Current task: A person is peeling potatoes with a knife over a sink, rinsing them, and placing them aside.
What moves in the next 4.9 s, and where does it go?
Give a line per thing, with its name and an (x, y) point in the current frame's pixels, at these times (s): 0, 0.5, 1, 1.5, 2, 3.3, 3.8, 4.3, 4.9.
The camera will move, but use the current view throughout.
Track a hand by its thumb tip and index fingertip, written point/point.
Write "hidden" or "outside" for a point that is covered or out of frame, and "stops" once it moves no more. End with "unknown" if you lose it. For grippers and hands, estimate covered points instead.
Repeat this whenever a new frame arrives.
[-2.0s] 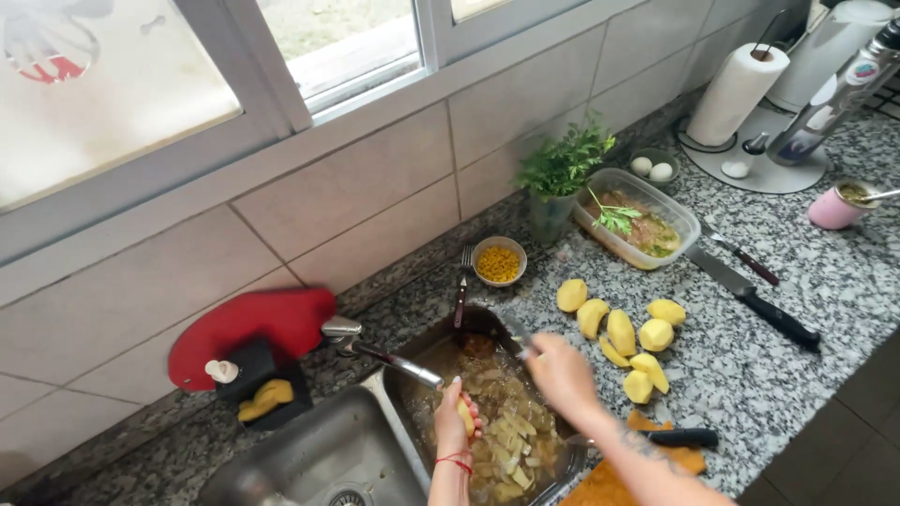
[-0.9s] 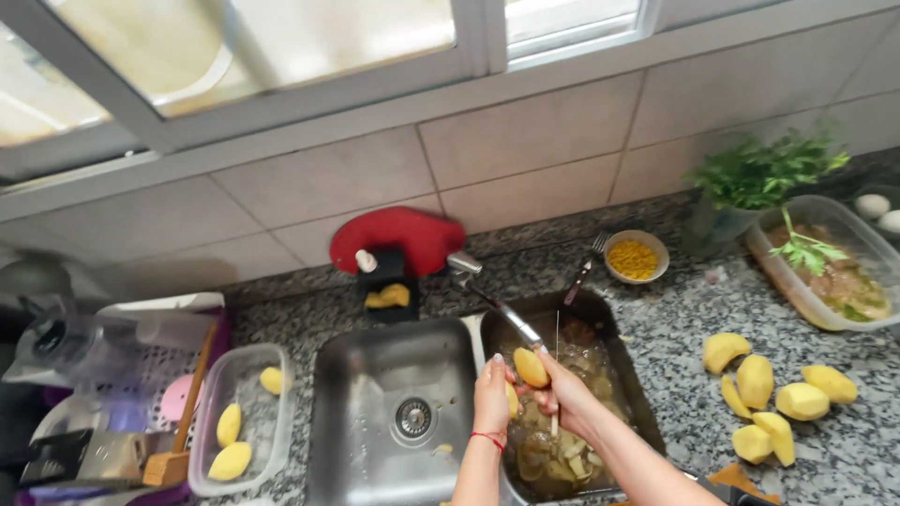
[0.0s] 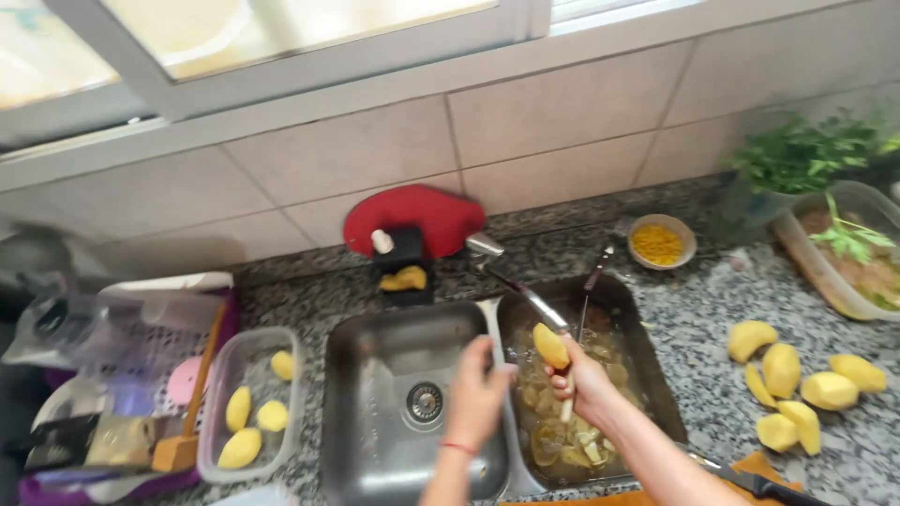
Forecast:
small knife with pale handle: (575, 363) (605, 329) (597, 333) (588, 337) (567, 349) (596, 358) (624, 406) (784, 397) (646, 352)
peeled potato piece: (550, 346) (589, 338) (546, 340) (553, 349) (568, 368) (562, 381) (311, 389) (302, 396) (288, 407)
peeled potato chunk: (776, 432) (776, 432) (776, 432) (776, 432) (776, 432) (776, 432) (776, 432) (782, 429) (656, 386)
left hand: (496, 364)/(479, 339) (564, 337)/(574, 336) (516, 329)/(540, 329) (539, 325)/(555, 335) (566, 342)/(574, 344) (569, 389)/(569, 368) (302, 376)/(306, 366) (555, 371)/(560, 364) (642, 358)/(651, 360)
right hand: (564, 337)/(556, 353) (585, 335)/(581, 348) (556, 337)/(563, 359) (601, 344)/(594, 365) (555, 391)/(587, 372) (583, 392)/(604, 368) (630, 439)/(638, 427) (772, 431)/(793, 417) (649, 396)/(659, 363)

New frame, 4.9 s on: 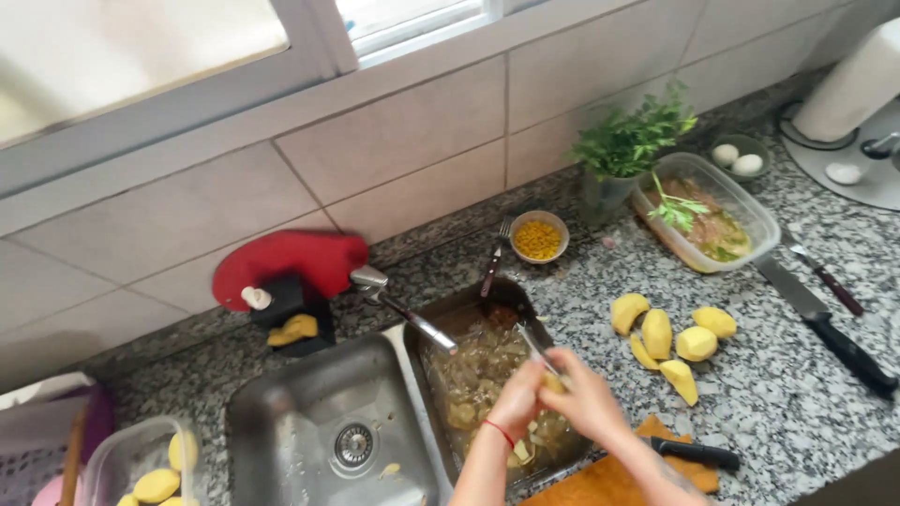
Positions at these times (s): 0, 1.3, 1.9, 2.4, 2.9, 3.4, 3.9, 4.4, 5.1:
small knife with pale handle: (537, 351) (478, 360) (473, 366) (476, 365) (473, 357) (472, 368) (470, 367) (484, 365) (480, 367)
peeled potato chunk: (553, 381) (468, 369) (468, 370) (469, 367) (457, 375) (468, 382) (471, 375) (463, 375) (477, 388)
left hand: (536, 357)/(548, 355) (456, 363)/(468, 357) (463, 374)/(466, 354) (459, 370)/(464, 353) (446, 380)/(451, 359) (462, 389)/(471, 367) (466, 382)/(465, 361) (457, 379)/(457, 359) (465, 395)/(477, 370)
right hand: (545, 394)/(551, 359) (459, 389)/(494, 377) (458, 384)/(491, 378) (461, 384)/(493, 379) (469, 380)/(492, 388) (456, 405)/(494, 390) (464, 391)/(498, 390) (488, 361)/(502, 402) (476, 414)/(507, 386)

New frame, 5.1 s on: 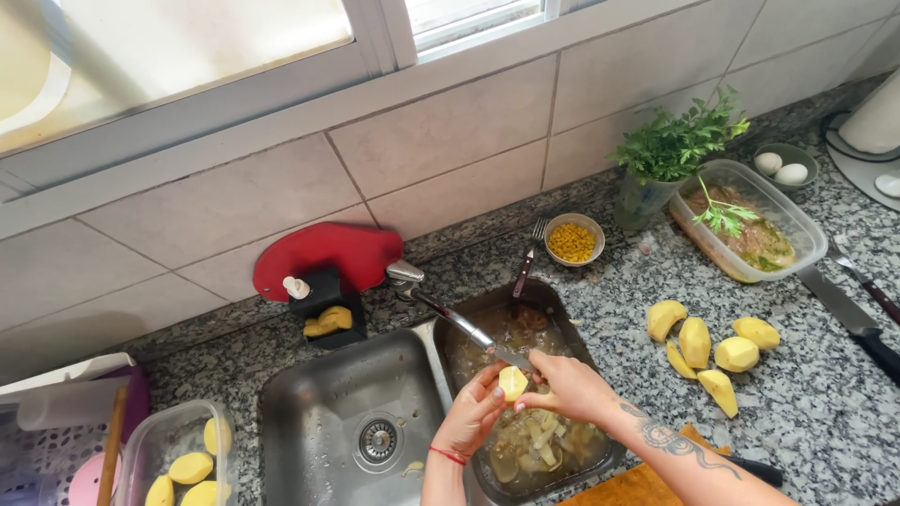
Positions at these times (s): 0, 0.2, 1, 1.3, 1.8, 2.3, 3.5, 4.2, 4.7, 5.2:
small knife with pale handle: (516, 361) (515, 361) (490, 368) (543, 377) (541, 364) (521, 357) (517, 350) (508, 362) (565, 398) (554, 395)
peeled potato chunk: (512, 382) (508, 381) (506, 363) (494, 364) (493, 360) (525, 381) (529, 374) (522, 369) (493, 358) (306, 426)
left hand: (501, 388)/(511, 365) (491, 379)/(510, 365) (500, 371)/(506, 349) (497, 371)/(494, 348) (472, 359)/(495, 350) (508, 378)/(520, 365) (517, 385)/(516, 357) (515, 375)/(518, 360) (484, 359)/(488, 346) (325, 415)/(320, 393)
right hand: (511, 407)/(543, 381) (516, 394)/(543, 380) (512, 377)/(521, 387) (536, 353)/(548, 392) (540, 366)/(552, 393) (522, 388)/(549, 386) (532, 377)/(551, 381) (521, 374)/(539, 402) (559, 360)/(560, 409) (564, 410)/(578, 439)

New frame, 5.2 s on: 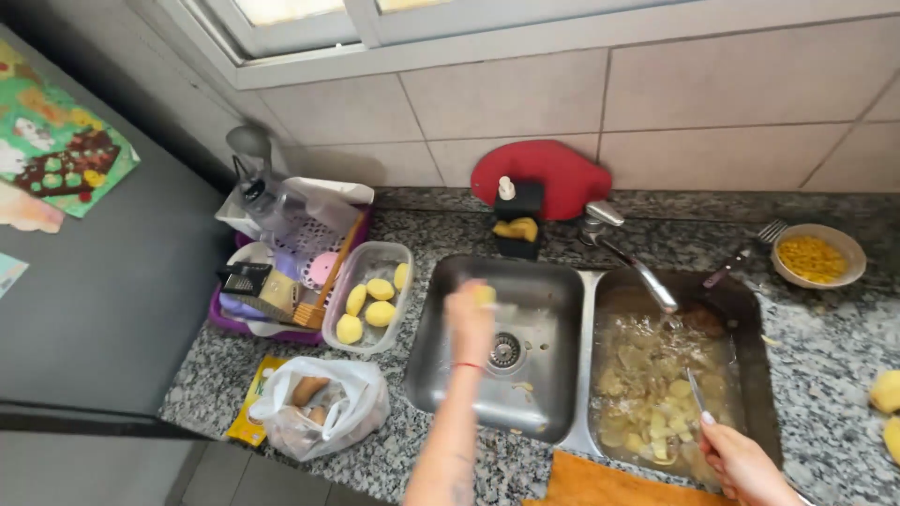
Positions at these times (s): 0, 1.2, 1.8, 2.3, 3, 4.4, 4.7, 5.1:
small knife with pale handle: (699, 398) (767, 465) (689, 324) (676, 324) (692, 336) (714, 388) (711, 403) (685, 392)
peeled potato chunk: (484, 295) hidden (367, 303) stops
peeled potato wedge: hidden (769, 386) (665, 332) (671, 348) (656, 337) (661, 334) (681, 328) (645, 338)
left hand: (485, 304)/(487, 286) (758, 379)/(765, 370) (660, 320)/(674, 320) (665, 333)/(681, 332) (649, 327)/(663, 322) (651, 325)/(669, 324) (659, 321)/(653, 310) (638, 351)/(646, 332)
right hand: (704, 416)/(706, 450) (768, 410)/(785, 399) (661, 352)/(685, 360) (650, 361)/(694, 363) (690, 336)/(688, 373) (720, 355)/(706, 399) (686, 389)/(693, 387) (699, 409)/(700, 399)

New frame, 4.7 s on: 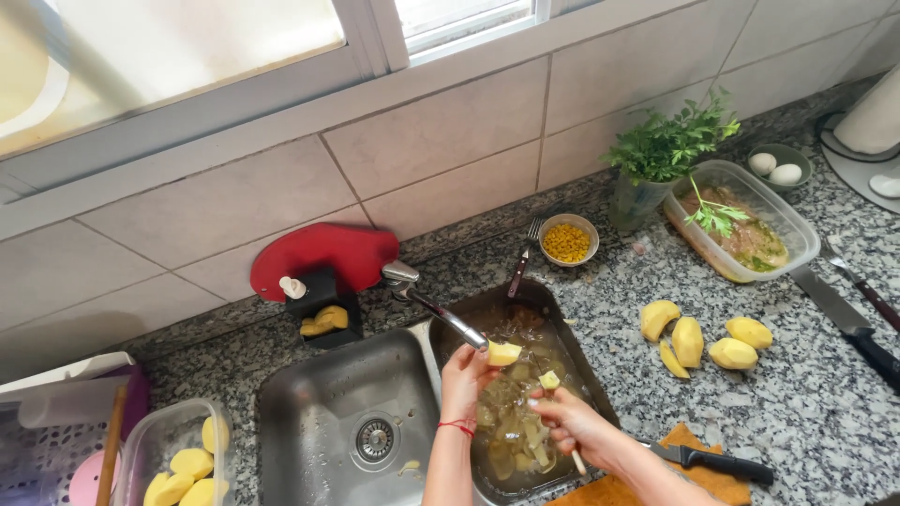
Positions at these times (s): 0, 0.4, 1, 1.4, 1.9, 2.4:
small knife with pale handle: (553, 403) (534, 399) (547, 414) (645, 341) (589, 314) (489, 368)
peeled potato wedge: (502, 353) (474, 385) (167, 484) (179, 479) (195, 473) (211, 466)
curved peeled potato piece: (657, 318) (657, 318) (657, 318) (657, 318) (600, 343) (485, 388)
left hand: (486, 349)/(480, 337) (480, 387)/(479, 366) (199, 463)/(177, 456) (480, 380)/(482, 369) (533, 353)/(544, 352) (480, 357)/(492, 358)
right hand: (530, 402)/(536, 394) (548, 410)/(546, 397) (558, 440)/(570, 424) (651, 369)/(654, 344) (590, 358)/(599, 321) (486, 410)/(497, 368)

